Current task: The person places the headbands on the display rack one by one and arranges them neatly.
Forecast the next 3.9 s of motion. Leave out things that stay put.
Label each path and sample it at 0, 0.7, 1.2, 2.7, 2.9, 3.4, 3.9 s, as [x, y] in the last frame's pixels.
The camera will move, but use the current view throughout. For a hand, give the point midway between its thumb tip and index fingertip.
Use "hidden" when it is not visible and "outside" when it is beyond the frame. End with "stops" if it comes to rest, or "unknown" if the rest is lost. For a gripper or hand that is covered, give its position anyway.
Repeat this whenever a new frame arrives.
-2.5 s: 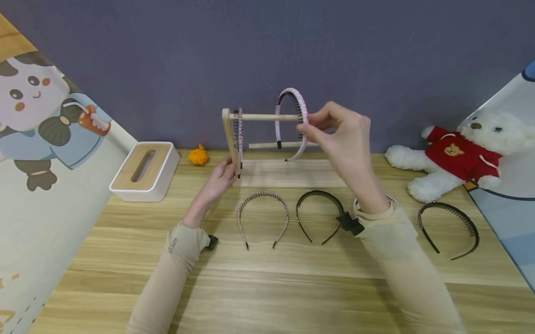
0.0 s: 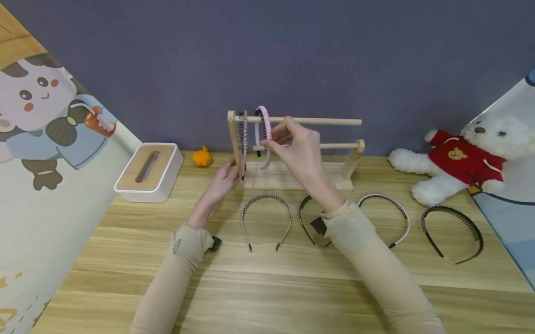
right hand: [269, 138] [275, 136] [291, 139] [372, 161] [382, 163] [422, 168] [447, 182]

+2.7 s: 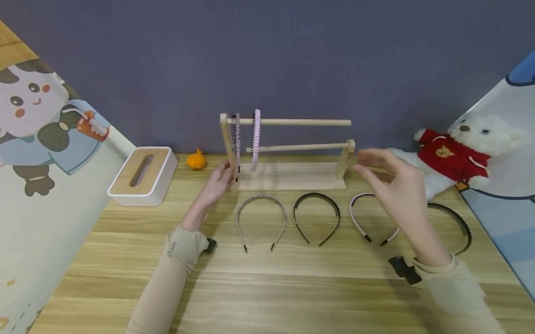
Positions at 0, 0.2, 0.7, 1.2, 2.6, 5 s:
right hand: [361, 160] [371, 162] [410, 166] [434, 179] [469, 219] unknown

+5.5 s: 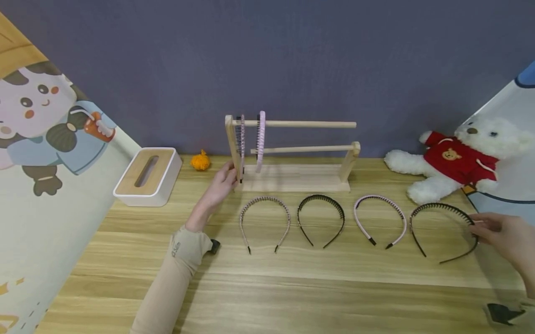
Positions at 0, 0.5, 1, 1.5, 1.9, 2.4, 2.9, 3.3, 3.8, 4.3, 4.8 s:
black headband with purple sequins: [444, 231] [440, 226] [435, 219] [427, 208] [420, 198] [416, 190] [408, 183] [401, 177] [397, 169] [392, 164] [387, 159]
right hand: [482, 224] [480, 218] [475, 212] [467, 201] [462, 191] [459, 186] [449, 180] [439, 175] [433, 171] [429, 168] [423, 163]

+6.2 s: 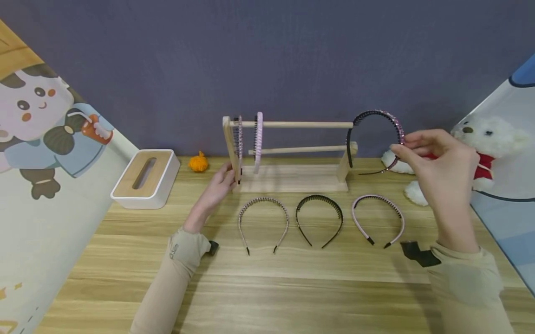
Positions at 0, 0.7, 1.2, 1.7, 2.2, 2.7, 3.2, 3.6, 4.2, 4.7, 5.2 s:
black headband with purple sequins: [376, 142] [361, 136] [343, 132] [327, 129] [312, 126] [298, 123] [291, 123] [285, 125] [282, 135] [279, 138] [278, 138]
right hand: [406, 144] [391, 133] [371, 128] [352, 125] [334, 120] [319, 119] [309, 119] [300, 123] [293, 133] [285, 142] [281, 144]

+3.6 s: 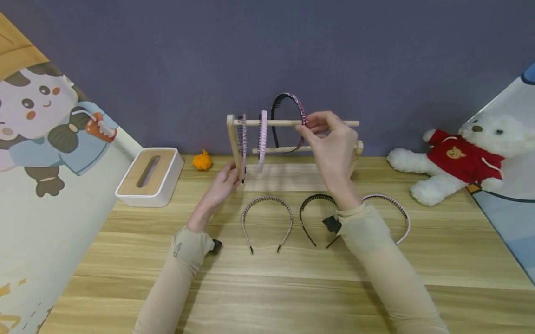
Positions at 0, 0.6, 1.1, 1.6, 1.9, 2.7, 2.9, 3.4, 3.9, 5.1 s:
black headband with purple sequins: [289, 123] [287, 133] [283, 137] stops
right hand: [305, 121] [298, 132] [290, 141] [286, 143] [286, 144] [310, 149] [321, 151] [354, 162] [377, 175] [410, 208]

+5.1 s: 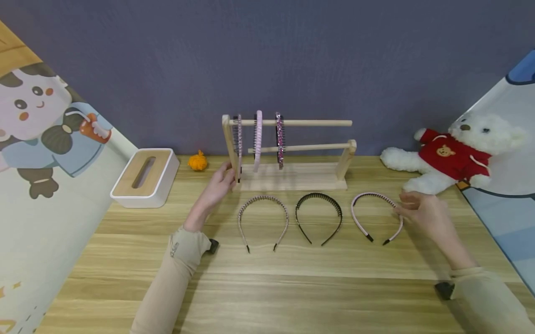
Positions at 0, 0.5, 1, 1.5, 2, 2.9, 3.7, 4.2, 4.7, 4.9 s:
pink toothed headband: [377, 218] [377, 218] [377, 217] [378, 218] [379, 217] [382, 209] [383, 199] [382, 193] [382, 189] [382, 187]
right hand: [402, 205] [403, 209] [402, 212] [404, 215] [407, 213] [410, 205] [414, 195] [414, 191] stops

